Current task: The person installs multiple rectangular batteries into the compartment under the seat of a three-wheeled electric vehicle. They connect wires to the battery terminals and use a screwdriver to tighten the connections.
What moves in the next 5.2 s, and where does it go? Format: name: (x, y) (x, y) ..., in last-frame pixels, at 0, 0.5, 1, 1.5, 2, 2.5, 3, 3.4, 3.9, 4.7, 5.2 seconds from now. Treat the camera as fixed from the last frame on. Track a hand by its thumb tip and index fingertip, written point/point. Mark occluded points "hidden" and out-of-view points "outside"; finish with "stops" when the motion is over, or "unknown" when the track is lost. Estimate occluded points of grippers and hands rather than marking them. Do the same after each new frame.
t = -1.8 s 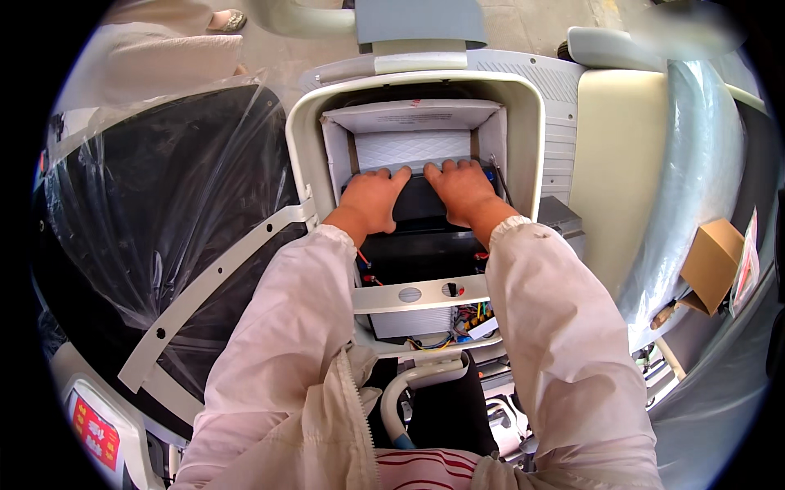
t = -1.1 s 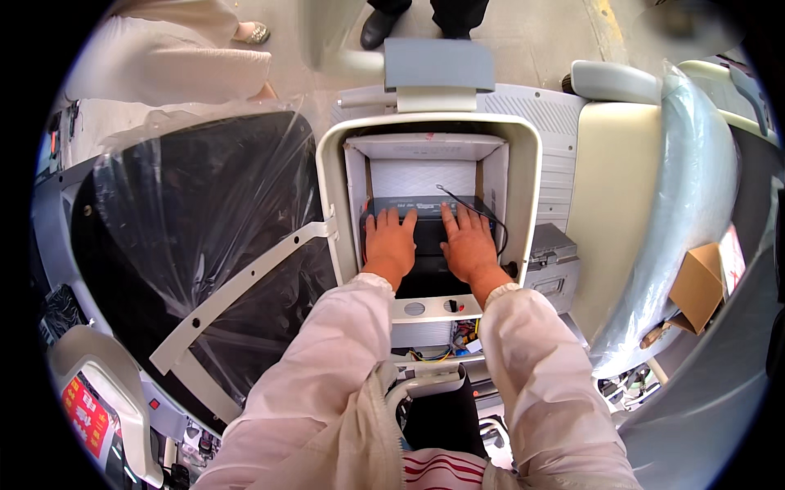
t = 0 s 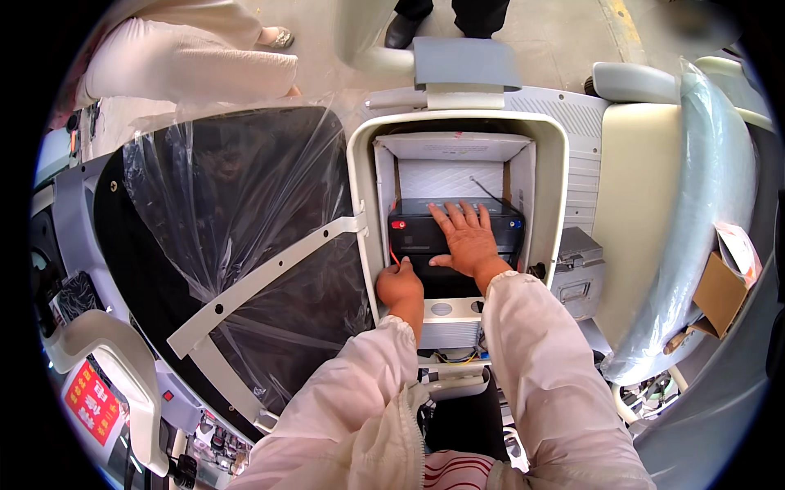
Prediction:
short red wire: (394, 257) (389, 254) (383, 260) (385, 249) (386, 238) (388, 226) (394, 256) stops
left hand: (402, 260)/(405, 269) (401, 264)/(401, 268) (390, 262)/(394, 265) (385, 227)/(371, 204) (389, 242)/(385, 212) (402, 262)/(398, 249) (437, 430)/(442, 412) outside/(479, 485) (466, 485)/(472, 483) (468, 486)/(472, 481) outside/(475, 489)
right hand: (435, 259)/(435, 203) (390, 264)/(389, 266) (397, 301)/(391, 292) (453, 281)/(453, 268) (471, 223)/(487, 207) (469, 240)/(482, 229) (400, 455)/(417, 433) outside (415, 463)/(421, 459) (393, 433)/(392, 429) (402, 435)/(401, 430)

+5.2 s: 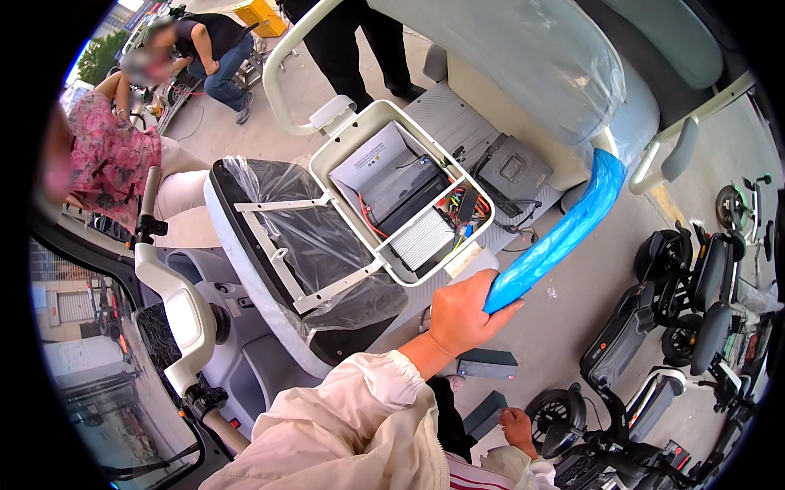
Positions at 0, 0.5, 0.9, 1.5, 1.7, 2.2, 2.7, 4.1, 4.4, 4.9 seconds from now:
teal and black battery with white lettering: (486, 415) (486, 415) (486, 415) (486, 415) (486, 415) (486, 415) (486, 415) (482, 415) (481, 415) (506, 426)
left hand: (519, 302)/(498, 281) (519, 307)/(501, 286) (520, 311)/(503, 287) (519, 312)/(503, 292) (515, 308)/(498, 289) (464, 281)/(447, 258) (454, 358)/(448, 363) (499, 414)/(488, 397) (496, 412)/(489, 393) (502, 427)/(485, 397)
right hand: (506, 413)/(505, 411) (617, 202)/(640, 185) (600, 179)/(618, 169) (599, 179)/(615, 168) (591, 174)/(604, 165) (599, 315)/(591, 309) (510, 363)/(509, 370) (467, 442)/(463, 433) (461, 446)/(456, 436) (530, 442)/(519, 432)

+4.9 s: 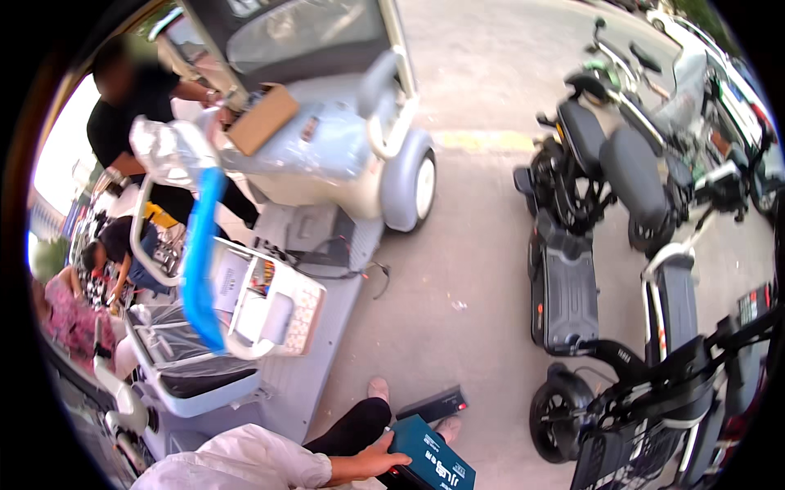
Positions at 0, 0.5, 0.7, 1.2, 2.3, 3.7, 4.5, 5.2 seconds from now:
teal and black battery with white lettering: (429, 458) (161, 393) (135, 336) (133, 258) (205, 282) (220, 286) (224, 284) (227, 283)
left hand: (410, 458)/(389, 436) (122, 428)/(158, 396) (115, 384)/(149, 370) (116, 325)/(135, 322) (199, 320)/(211, 320) (216, 322)/(227, 322) (224, 300)/(237, 306) (230, 303)/(239, 303)
right hand: (479, 464)/(466, 459) outside/(273, 385) (130, 355)/(204, 293) (140, 221)/(158, 232) (220, 248)/(227, 258) (241, 254)/(248, 259) (242, 272)/(252, 276) (238, 277)/(252, 284)

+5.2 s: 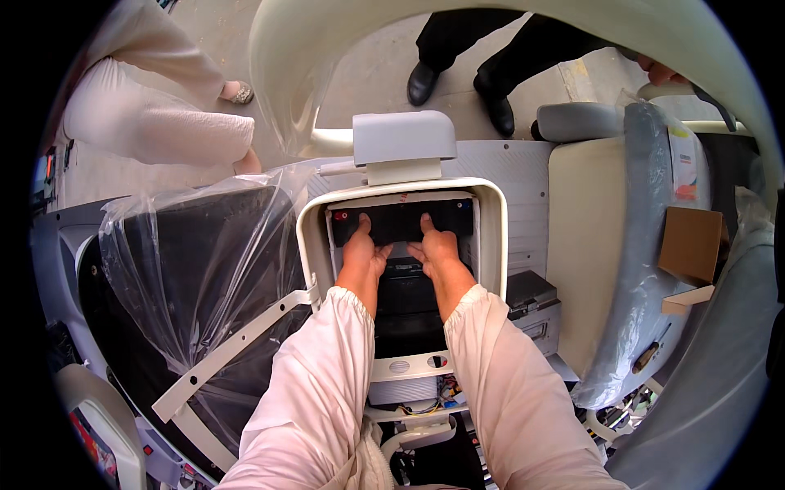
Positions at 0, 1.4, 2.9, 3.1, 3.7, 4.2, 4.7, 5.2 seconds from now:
short black wire: hidden (488, 327) (461, 344) (529, 323) (497, 293) (521, 366) hidden hidden
left hand: (363, 213)/(371, 214) (398, 334)/(398, 326) (350, 475)/(354, 462) (348, 468)/(353, 458) (357, 464)/(359, 452) (357, 487)/(362, 469) (365, 472)/(368, 456) (388, 480)/(389, 464)
right hand: (422, 213)/(420, 231) (524, 309)/(515, 308) (476, 316)/(463, 322) (535, 325)/(521, 328) (503, 294)/(492, 308) (529, 382)/(531, 365) outside outside

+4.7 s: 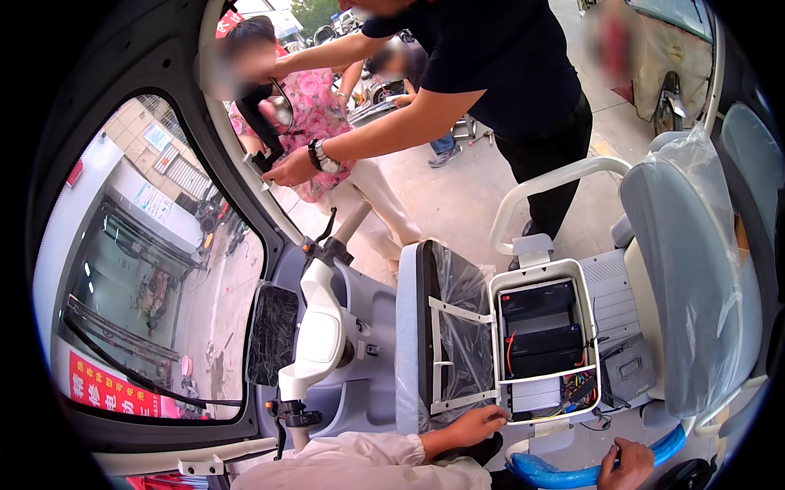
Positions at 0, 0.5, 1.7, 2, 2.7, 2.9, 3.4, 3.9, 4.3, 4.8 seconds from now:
teal and black battery: hidden hidden outside outside (495, 489) outside outside outside (523, 449) (543, 360)
left hand: (503, 422)/(507, 418) (518, 432)/(521, 427) outside outside (470, 480)/(471, 488) (473, 484)/(471, 488) outside outside (410, 471)/(436, 455) (494, 351)/(499, 361)
right hand: (619, 447)/(621, 437) (621, 458)/(627, 451) outside outside (515, 487)/outside outside outside unknown

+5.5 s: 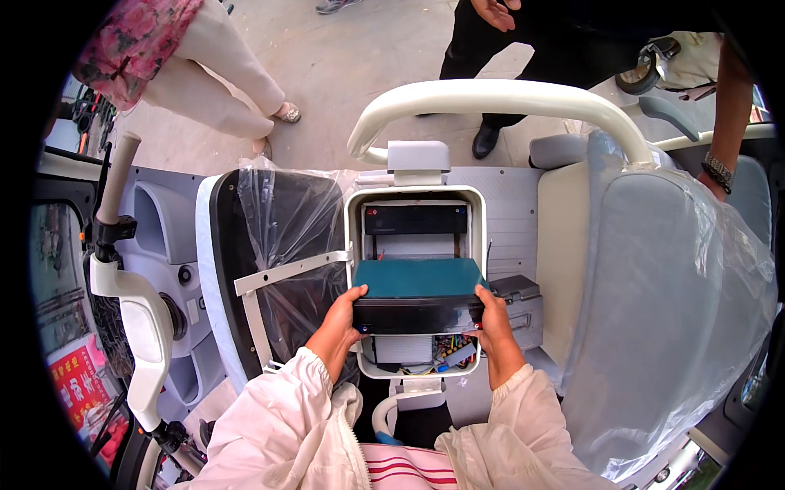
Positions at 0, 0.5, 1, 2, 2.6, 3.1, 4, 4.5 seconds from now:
teal and black battery: (418, 295) (419, 287) (418, 282) (420, 281) (416, 279) (420, 282) (425, 283) (416, 281)
short red wire: (381, 254) (381, 254) (381, 254) (381, 254) (381, 254) (390, 256) (370, 321) hidden
left hand: (365, 286)/(370, 292) (362, 272)/(363, 287) (361, 264)/(363, 282) (394, 297)/(396, 257) (381, 311)/(369, 300) (393, 293)/(380, 288) (403, 343)/(394, 346) (384, 297)/(383, 258)
right hand: (479, 287)/(468, 293) (471, 270)/(468, 282) (414, 315)/(425, 269) (436, 287)/(425, 258) (433, 280)/(419, 258) (397, 290)/(382, 257) (399, 294)/(385, 266) (443, 290)/(431, 262)

